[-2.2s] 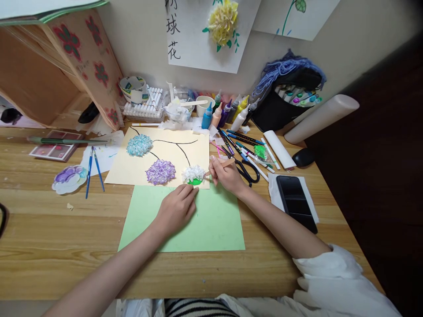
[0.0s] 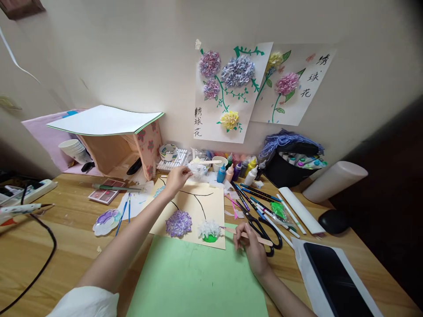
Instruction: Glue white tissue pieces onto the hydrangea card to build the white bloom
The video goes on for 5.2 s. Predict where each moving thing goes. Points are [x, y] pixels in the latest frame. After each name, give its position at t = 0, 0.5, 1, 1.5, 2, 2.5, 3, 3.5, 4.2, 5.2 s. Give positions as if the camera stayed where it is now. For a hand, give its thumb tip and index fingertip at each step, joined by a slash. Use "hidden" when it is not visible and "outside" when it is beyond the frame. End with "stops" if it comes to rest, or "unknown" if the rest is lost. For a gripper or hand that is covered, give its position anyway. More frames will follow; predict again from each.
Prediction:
wooden craft stick: [248, 235] [248, 237] [248, 237] [249, 237] [250, 237] [239, 245] [239, 245] [240, 251] [239, 246] [231, 222]
white tissue piece: [194, 173] [203, 191] [204, 191] [200, 189] [203, 190] [216, 246] [216, 235] [218, 237] [220, 235] [218, 229]
left hand: [192, 174]/[192, 174] [199, 188]/[200, 186] [202, 192]/[202, 188] [198, 186]/[198, 186] [200, 186]/[203, 184] [213, 246]/[213, 250] [213, 234]/[212, 237] [215, 230]/[213, 234] [221, 263]/[224, 262] [221, 262]/[224, 261]
right hand: [247, 223]/[239, 238] [247, 225]/[239, 239] [248, 225]/[240, 239] [248, 225]/[239, 239] [250, 225]/[241, 240] [232, 234]/[228, 249] [232, 234]/[227, 248] [232, 241]/[228, 255] [232, 234]/[229, 250] [222, 211]/[224, 231]

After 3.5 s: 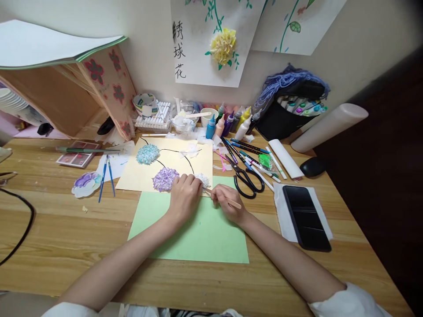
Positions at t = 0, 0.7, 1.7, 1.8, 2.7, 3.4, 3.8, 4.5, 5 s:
wooden craft stick: [224, 197] [223, 194] [217, 173] [216, 173] [236, 185] [238, 189] [226, 196] [220, 195] [213, 185]
white tissue piece: [189, 150] [189, 150] [189, 150] [189, 150] [181, 150] [202, 194] [200, 187] stops
left hand: [201, 183]/[199, 186] [206, 209]/[209, 207] [206, 208]/[209, 207] [206, 208]/[210, 206] [176, 152]/[176, 154] [199, 190]/[196, 193] [196, 185]/[194, 188] [203, 198]/[202, 201] [204, 207]/[210, 199]
right hand: [217, 190]/[212, 202] [217, 184]/[214, 197] [207, 164]/[209, 183] [206, 163]/[209, 181] [235, 173]/[227, 187] [237, 179]/[227, 193] [221, 188]/[216, 202] [211, 189]/[209, 200] [205, 179]/[207, 192]

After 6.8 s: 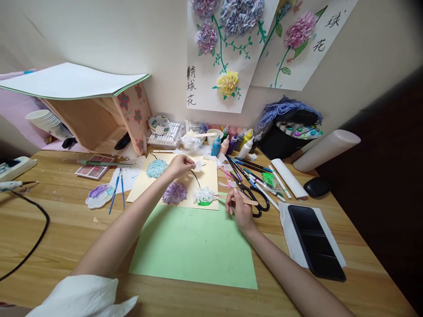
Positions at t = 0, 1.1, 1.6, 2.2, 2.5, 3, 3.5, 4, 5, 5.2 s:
wooden craft stick: [238, 199] [244, 203] [246, 202] [231, 199] [233, 198] [232, 198] [247, 187] [232, 210] [213, 188] [209, 178]
white tissue piece: [198, 165] [200, 161] [196, 161] [210, 194] [213, 197] [214, 199] [209, 210] [206, 201] [205, 198] [205, 196]
left hand: [194, 167]/[192, 166] [196, 163]/[199, 156] [192, 161]/[196, 154] [205, 190]/[207, 183] [208, 195]/[212, 188] [209, 198]/[213, 193] [204, 206]/[210, 202] [200, 200]/[203, 196] [208, 224]/[216, 218] [207, 224]/[215, 220]
right hand: [236, 189]/[228, 201] [241, 190]/[233, 202] [244, 190]/[235, 202] [222, 196]/[221, 193] [221, 194]/[226, 194] [219, 197]/[222, 194] [237, 183]/[239, 183] [228, 201]/[216, 213] [203, 178]/[209, 200] [201, 171]/[206, 190]

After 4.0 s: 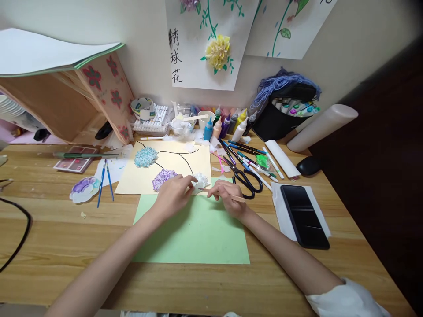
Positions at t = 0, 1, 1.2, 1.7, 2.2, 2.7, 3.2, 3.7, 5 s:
wooden craft stick: [224, 195] [204, 174] [200, 164] [212, 177] [210, 178] [235, 166] [228, 187] [214, 197] [214, 206]
white tissue piece: [226, 168] [226, 168] [226, 168] [226, 168] [226, 168] [226, 168] [224, 172] [196, 200] [191, 195]
left hand: [191, 187]/[195, 183] [200, 210]/[209, 203] [200, 210]/[207, 205] [200, 211]/[208, 206] [200, 210]/[208, 205] [200, 210]/[207, 205] [199, 210]/[207, 205] [195, 202]/[195, 201] [190, 192]/[190, 194]
right hand: [219, 186]/[208, 199] [194, 164]/[200, 187] [191, 157]/[197, 177] [204, 167]/[205, 187] [202, 167]/[204, 186] [227, 155]/[221, 174] [226, 185]/[224, 187] [200, 199]/[205, 198] [211, 200]/[206, 211]

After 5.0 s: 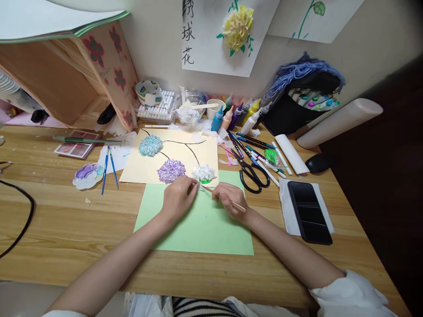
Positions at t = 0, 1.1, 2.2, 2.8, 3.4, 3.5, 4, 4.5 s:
wooden craft stick: [223, 198] [220, 202] [216, 186] [213, 160] [238, 168] [234, 166] [197, 139] [213, 143]
white tissue piece: [200, 187] [200, 187] [202, 185] [203, 177] hidden hidden hidden hidden
left hand: [197, 184]/[197, 186] [199, 186]/[199, 188] [203, 193]/[203, 193] [205, 194]/[200, 198] [202, 196]/[204, 190] [203, 195]/[206, 190] unknown
right hand: [221, 192]/[214, 203] [216, 197]/[212, 206] [210, 177]/[209, 189] [205, 148]/[204, 169] [231, 167]/[232, 166] [227, 166]/[227, 164] [195, 141]/[193, 141] [201, 142]/[203, 141]

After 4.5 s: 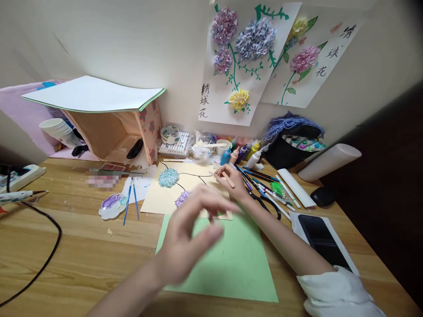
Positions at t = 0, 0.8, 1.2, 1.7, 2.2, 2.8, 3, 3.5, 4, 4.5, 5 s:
wooden craft stick: [227, 178] [232, 183] [250, 211] [236, 235] [227, 229] [229, 226] [223, 211] [234, 212] [228, 221] [225, 213] [220, 195]
white tissue piece: [214, 174] [213, 183] [205, 201] [210, 216] [210, 212] [213, 215] [213, 212] [213, 212] [215, 214] [214, 208] hidden
white tissue piece: hidden [213, 185] [203, 193] stops
left hand: [198, 198]/[206, 205] [209, 176]/[211, 177] [200, 190]/[202, 192] [207, 215]/[208, 217] [208, 216]/[209, 216] [211, 225]/[212, 222] [211, 225]/[212, 223] [210, 224]/[210, 221] [210, 225]/[211, 225] stops
right hand: [217, 176]/[219, 176] [218, 181]/[226, 179] [243, 198]/[232, 208] [235, 232]/[229, 241] [223, 225]/[221, 233] [223, 218]/[221, 228] [220, 201]/[218, 217] [227, 200]/[225, 218] [221, 212]/[221, 226] [219, 203]/[219, 219] [213, 186]/[216, 207]

